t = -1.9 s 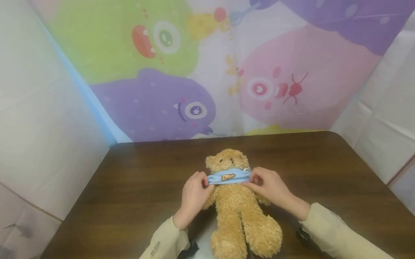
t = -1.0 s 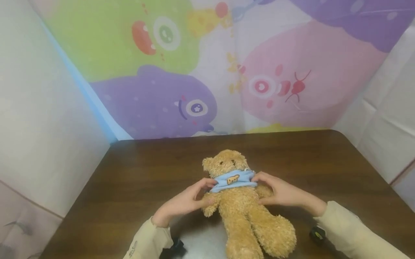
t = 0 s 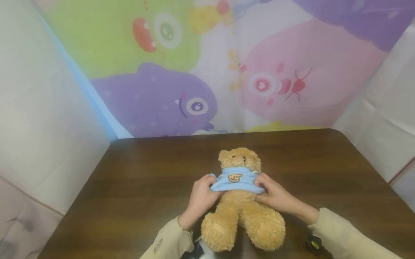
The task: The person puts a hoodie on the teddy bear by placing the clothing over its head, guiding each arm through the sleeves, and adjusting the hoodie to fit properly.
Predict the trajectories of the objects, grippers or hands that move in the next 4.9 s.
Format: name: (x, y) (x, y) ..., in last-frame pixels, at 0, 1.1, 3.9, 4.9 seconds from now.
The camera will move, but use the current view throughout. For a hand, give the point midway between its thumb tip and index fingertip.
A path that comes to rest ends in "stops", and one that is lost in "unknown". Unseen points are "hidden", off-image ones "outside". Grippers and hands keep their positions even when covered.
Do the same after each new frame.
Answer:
tan teddy bear: (238, 198) (230, 190) (229, 180) (229, 189)
light blue toy hoodie: (235, 179) (229, 171) (224, 166) (226, 172)
left hand: (213, 187) (215, 176) (219, 179) (218, 180)
right hand: (252, 191) (248, 179) (239, 177) (235, 180)

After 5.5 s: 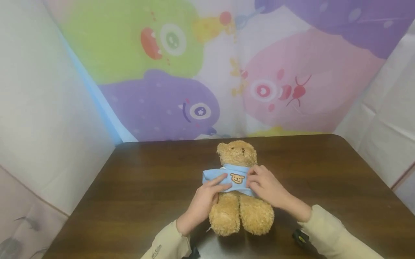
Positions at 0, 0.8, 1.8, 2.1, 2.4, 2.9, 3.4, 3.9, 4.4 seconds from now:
tan teddy bear: (237, 195) (240, 200) (242, 198) (241, 200) (242, 199) (243, 197) (243, 199) stops
light blue toy hoodie: (235, 178) (228, 182) (226, 183) (224, 183) (225, 183) (228, 182) (224, 183) (223, 182) (224, 185)
left hand: (221, 184) (211, 179) (217, 189) (217, 187) (219, 187) (214, 187) (214, 184) (210, 182) (214, 177)
right hand: (243, 182) (231, 180) (229, 179) (225, 182) (227, 182) (237, 173) (223, 179) (226, 177) (223, 180)

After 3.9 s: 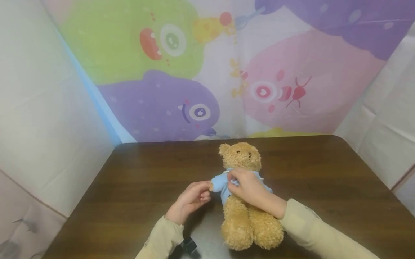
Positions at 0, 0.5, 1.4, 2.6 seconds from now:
tan teddy bear: (242, 201) (243, 203) (238, 203) (230, 206)
right hand: (226, 179) (222, 181) (221, 180) (225, 204)

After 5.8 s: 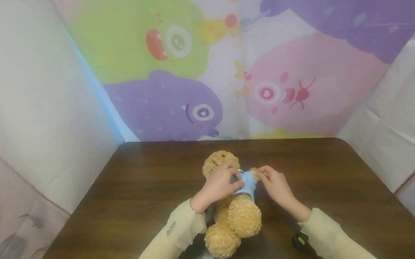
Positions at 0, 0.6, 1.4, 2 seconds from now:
light blue toy hoodie: (246, 184) (244, 188) (231, 183) hidden
left hand: (239, 179) (243, 173) (214, 198) unknown

